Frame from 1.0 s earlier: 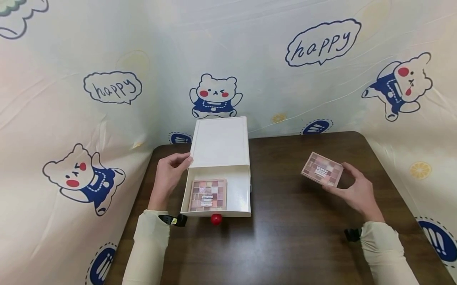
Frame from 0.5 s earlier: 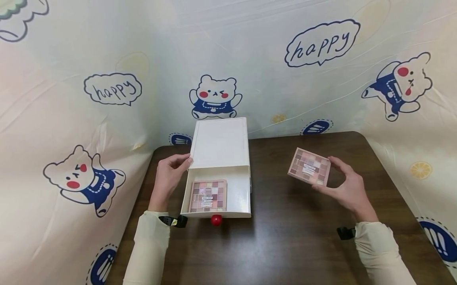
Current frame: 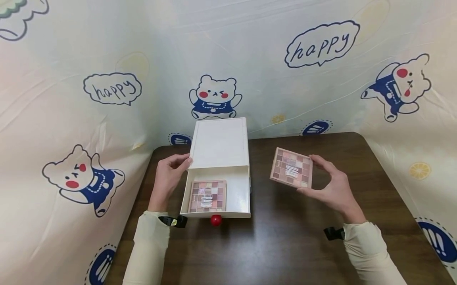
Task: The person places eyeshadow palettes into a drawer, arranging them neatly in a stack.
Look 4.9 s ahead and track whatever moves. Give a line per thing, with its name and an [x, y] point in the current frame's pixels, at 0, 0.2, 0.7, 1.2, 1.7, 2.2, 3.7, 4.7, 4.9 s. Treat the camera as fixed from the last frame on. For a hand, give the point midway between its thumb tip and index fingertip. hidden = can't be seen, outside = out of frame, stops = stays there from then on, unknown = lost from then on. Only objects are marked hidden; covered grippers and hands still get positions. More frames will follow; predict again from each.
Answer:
pink eyeshadow palette: [291, 169] [285, 171] [270, 174] [257, 176] [245, 179] [232, 182] [205, 191] stops
right hand: [299, 173] [293, 174] [277, 176] [262, 178] [250, 179] [238, 182] [208, 189] [200, 192] [201, 192]

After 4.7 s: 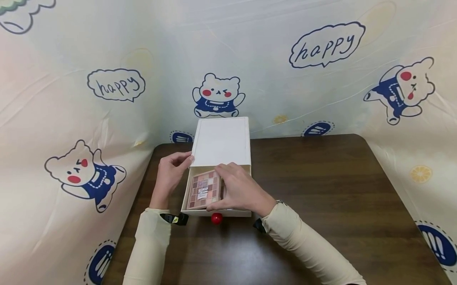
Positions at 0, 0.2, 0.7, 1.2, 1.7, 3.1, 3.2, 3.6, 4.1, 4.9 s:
pink eyeshadow palette: [206, 190] [206, 191] [209, 194] [209, 194] [209, 194] [209, 194] [209, 194] [209, 194] [210, 187] [212, 168]
white drawer with red knob: [218, 192] [218, 192] [218, 192] [218, 192] [218, 192] [218, 191] [218, 192] [218, 191] [220, 187] [221, 172]
right hand: [203, 190] [203, 190] [209, 182] [210, 199] [210, 219] [211, 221] [211, 220] [210, 220] [212, 213] [214, 182]

